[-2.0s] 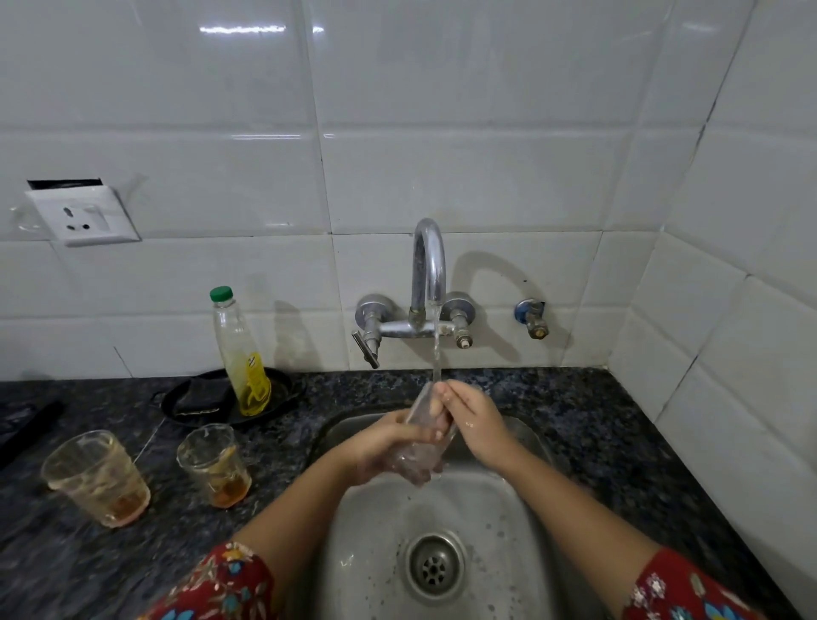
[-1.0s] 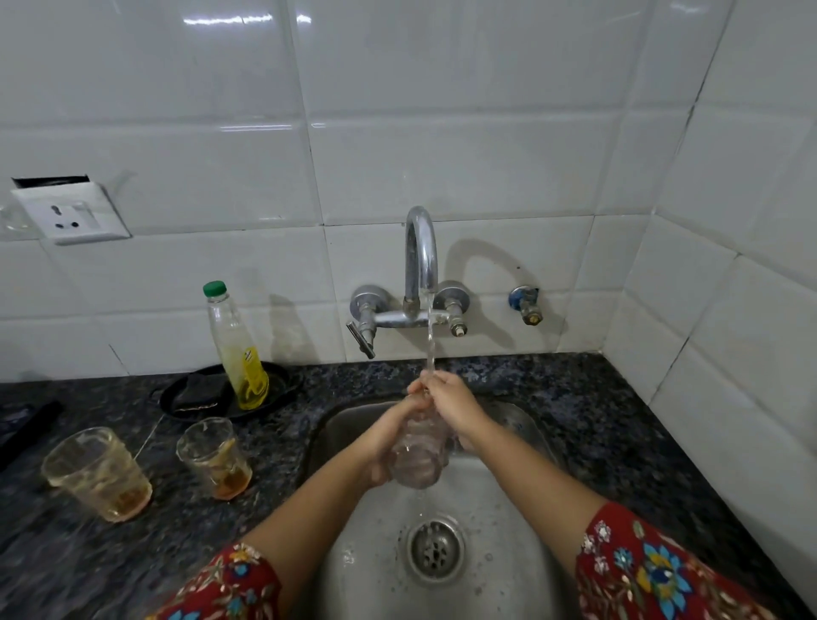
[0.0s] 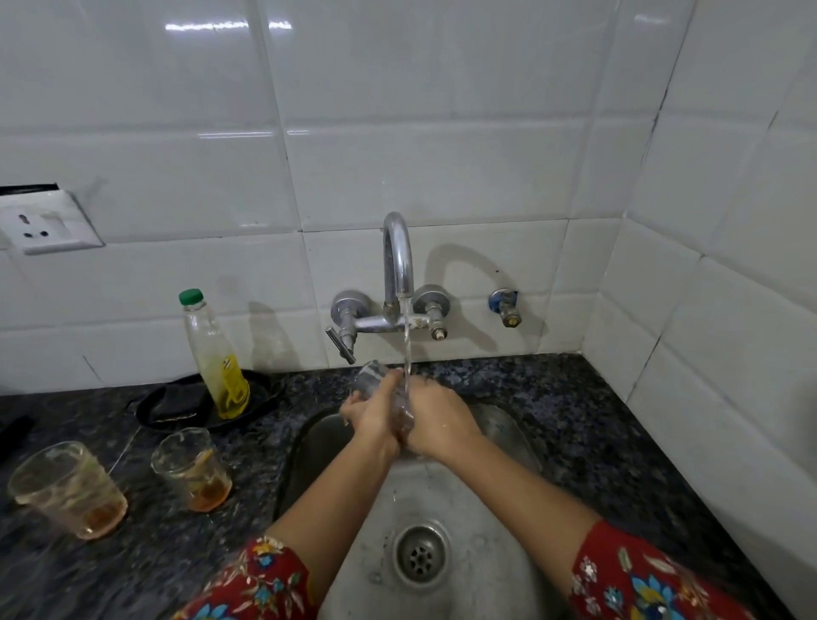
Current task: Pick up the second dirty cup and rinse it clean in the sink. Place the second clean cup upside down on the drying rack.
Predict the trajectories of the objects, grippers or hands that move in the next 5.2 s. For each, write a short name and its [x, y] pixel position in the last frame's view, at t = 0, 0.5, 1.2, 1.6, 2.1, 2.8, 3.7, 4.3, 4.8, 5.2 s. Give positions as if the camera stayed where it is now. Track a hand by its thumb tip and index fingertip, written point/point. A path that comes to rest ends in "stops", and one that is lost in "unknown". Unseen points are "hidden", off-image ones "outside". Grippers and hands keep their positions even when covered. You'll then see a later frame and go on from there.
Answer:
clear drinking glass: [386, 394] [388, 384] [419, 429] [416, 440] [417, 439] [400, 424] [399, 421] [421, 439] [433, 438] [438, 457]
left hand: [409, 367]/[384, 386] [412, 371]/[405, 380] [422, 381]/[432, 380] [435, 407]/[426, 380] [400, 390]/[407, 400] [389, 388]/[401, 406] [359, 345]/[317, 329] [369, 346]/[350, 323] [380, 438]/[387, 432] [408, 484]/[408, 484]
right hand: [405, 421]/[410, 381] [389, 431]/[390, 417] [400, 446]/[389, 444] [401, 459]/[395, 433] [398, 449]/[412, 427] [392, 456]/[414, 415] [369, 459]/[393, 424] [402, 470]/[432, 427] [430, 464]/[460, 409] [415, 479]/[436, 413]

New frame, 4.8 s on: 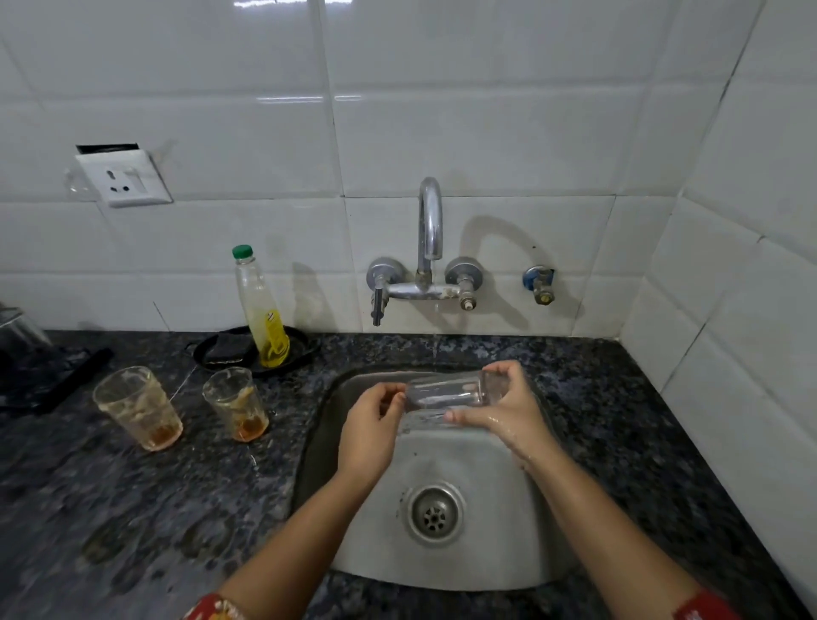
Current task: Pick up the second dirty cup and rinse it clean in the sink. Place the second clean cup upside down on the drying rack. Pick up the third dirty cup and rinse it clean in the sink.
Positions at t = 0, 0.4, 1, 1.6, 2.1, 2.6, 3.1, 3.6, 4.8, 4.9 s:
clear drinking glass: [449, 398] [451, 412] [248, 326] outside outside outside outside outside hidden hidden
clear drinking glass: [236, 405] [236, 405] [236, 405] [236, 405] [236, 405] [236, 405] [236, 405] [239, 401] [453, 413] [451, 406]
left hand: [400, 391]/[407, 388] [423, 438]/[423, 438] [137, 350]/[149, 337] outside outside outside [72, 411]/[78, 403] [137, 446]/[148, 442] [386, 285]/[381, 316] [385, 283]/[382, 321]
right hand: [443, 418]/[478, 373] [427, 429]/[453, 371] [260, 318]/[255, 327] outside/[33, 316] outside outside [116, 432]/[109, 430] [212, 427]/[250, 391] [428, 423]/[455, 396] [426, 418]/[453, 389]

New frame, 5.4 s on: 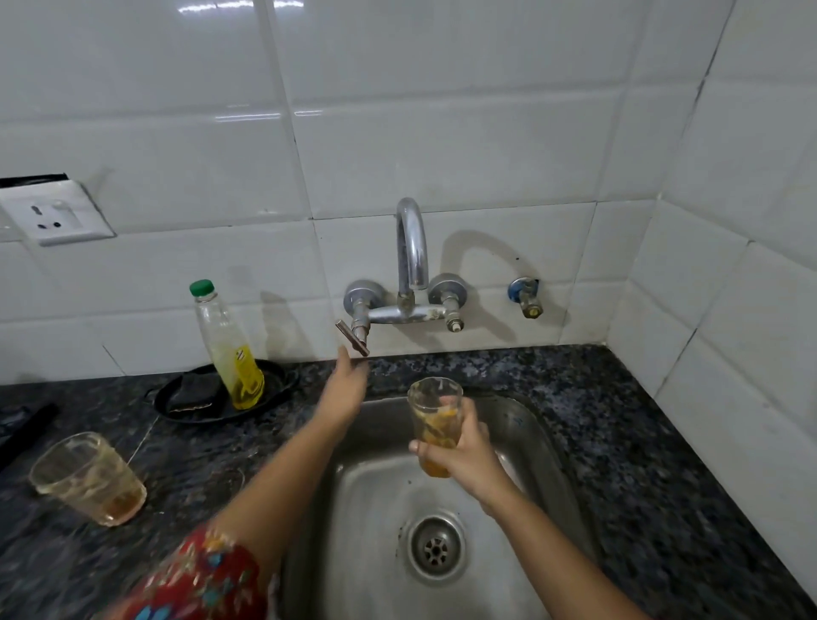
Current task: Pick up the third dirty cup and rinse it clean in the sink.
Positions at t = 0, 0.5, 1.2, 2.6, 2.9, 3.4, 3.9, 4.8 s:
clear drinking glass: [437, 426] [409, 406] [414, 403] [417, 421] [413, 422] [408, 420] [389, 469] [412, 438]
left hand: [369, 368]/[360, 352] [421, 449]/[418, 410] [429, 434]/[422, 395] [428, 457]/[429, 411] [426, 459]/[429, 413] [417, 462]/[418, 411] [366, 453]/[387, 424] [424, 469]/[428, 413]
right hand: [408, 445]/[440, 401] [434, 428]/[411, 404] [438, 421]/[435, 425] [438, 445]/[435, 449] [423, 445]/[422, 443] [419, 447]/[411, 452] [429, 491]/[414, 473] [434, 441]/[428, 445]

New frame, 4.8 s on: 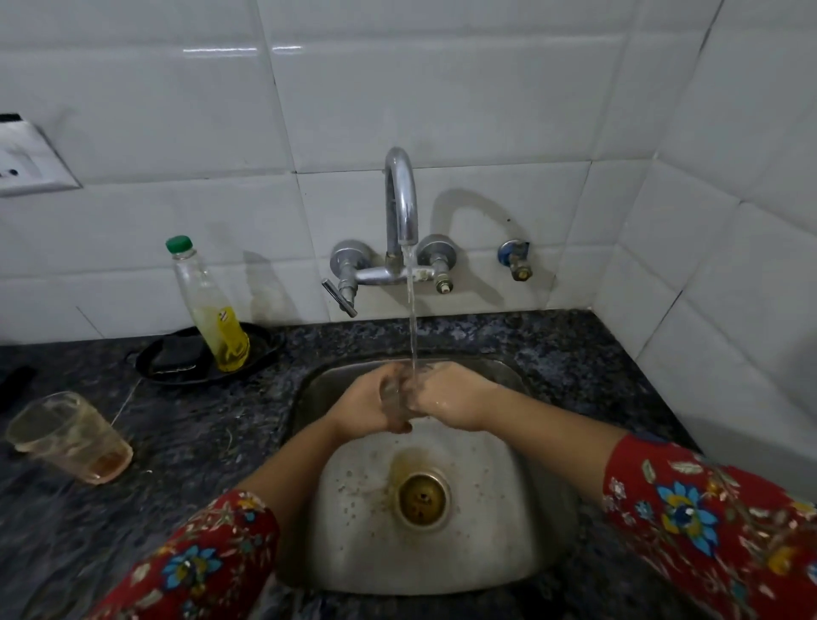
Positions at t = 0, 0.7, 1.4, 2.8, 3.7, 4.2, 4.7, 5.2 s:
clear drinking glass: [400, 398] [404, 387] [373, 445] [394, 386] [386, 397] [385, 430] [405, 376] [386, 345]
left hand: [411, 426]/[416, 373] [419, 425]/[424, 373] [340, 450]/[359, 406] [416, 399]/[424, 382] [422, 398]/[410, 363] [415, 389]/[412, 412] [384, 349]/[430, 362] [396, 318]/[361, 336]
right hand: [421, 400]/[415, 404] [430, 397]/[417, 402] [421, 447]/[400, 445] [410, 344]/[412, 372] [401, 330]/[401, 372] [412, 392]/[405, 401] [440, 409]/[405, 363] [416, 379]/[423, 344]

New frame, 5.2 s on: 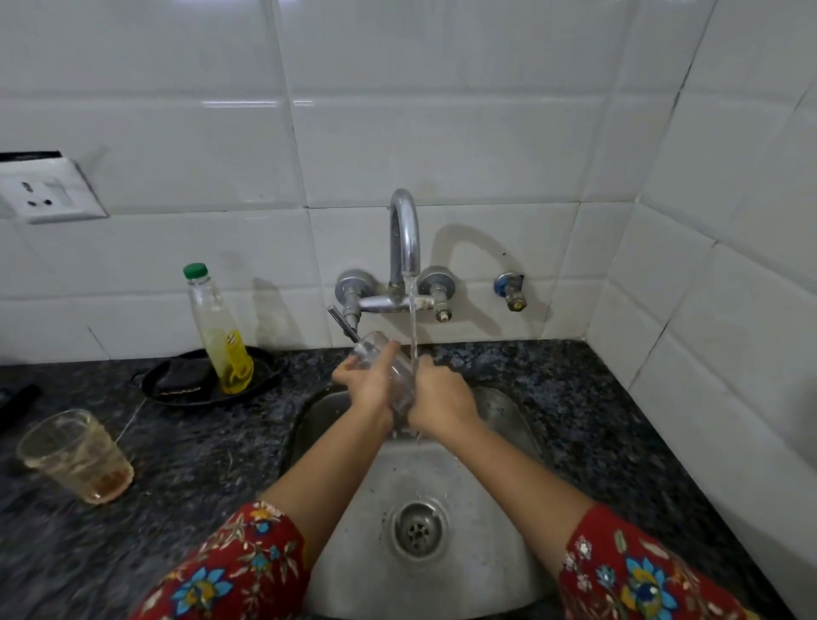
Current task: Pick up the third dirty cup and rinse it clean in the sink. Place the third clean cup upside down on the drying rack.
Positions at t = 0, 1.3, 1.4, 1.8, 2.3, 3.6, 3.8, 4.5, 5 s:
clear drinking glass: [387, 369] [422, 415] [421, 420] [415, 417] [406, 396] [430, 416] [417, 417] [449, 417] [431, 425]
left hand: [397, 344]/[363, 361] [423, 376]/[437, 369] [433, 381]/[437, 379] [389, 378]/[401, 393] [386, 356]/[400, 380] [363, 307]/[328, 303] [379, 316]/[351, 294] [389, 447]/[383, 432] [355, 467]/[362, 457]
right hand: [415, 403]/[422, 369] [415, 435]/[397, 432] [397, 443]/[395, 424] [405, 421]/[423, 400] [387, 403]/[416, 377] [409, 447]/[436, 400] [403, 449]/[432, 404] [431, 431]/[467, 374] [413, 435]/[451, 388]

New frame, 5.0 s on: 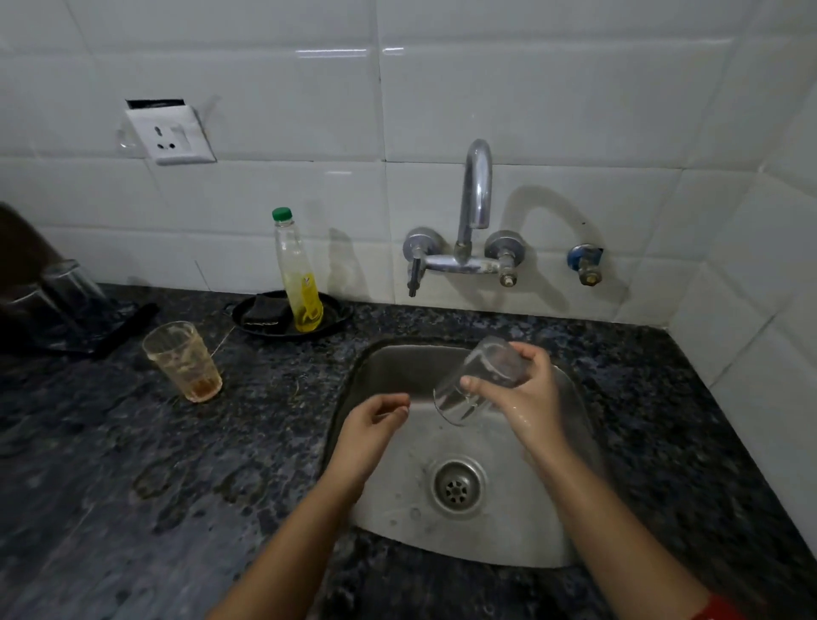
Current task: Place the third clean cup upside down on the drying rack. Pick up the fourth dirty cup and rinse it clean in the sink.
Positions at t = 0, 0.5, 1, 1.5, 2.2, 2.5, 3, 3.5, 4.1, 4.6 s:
clear drinking glass: [480, 381] [248, 293] [108, 281] [115, 290] stops
ribbed glass with brown residue: [184, 362] [184, 362] [184, 362] [184, 362] [184, 362] [184, 362] [193, 365] [371, 368] [474, 364] [453, 354]
left hand: [403, 406]/[410, 399] [106, 312]/[121, 300] outside outside [35, 319]/[47, 311] [91, 355]/[112, 351] [105, 368]/[123, 363] [310, 350]/[317, 346] [416, 249]/[414, 290] [397, 251]/[410, 284]
right hand: [461, 385]/[505, 347] [236, 281]/[238, 287] [65, 268]/[120, 257] [74, 293]/[105, 265] [111, 280]/[105, 276] [195, 381]/[226, 329] [174, 394]/[201, 357] [341, 398]/[376, 366] [444, 383]/[476, 366] [423, 373]/[457, 353]

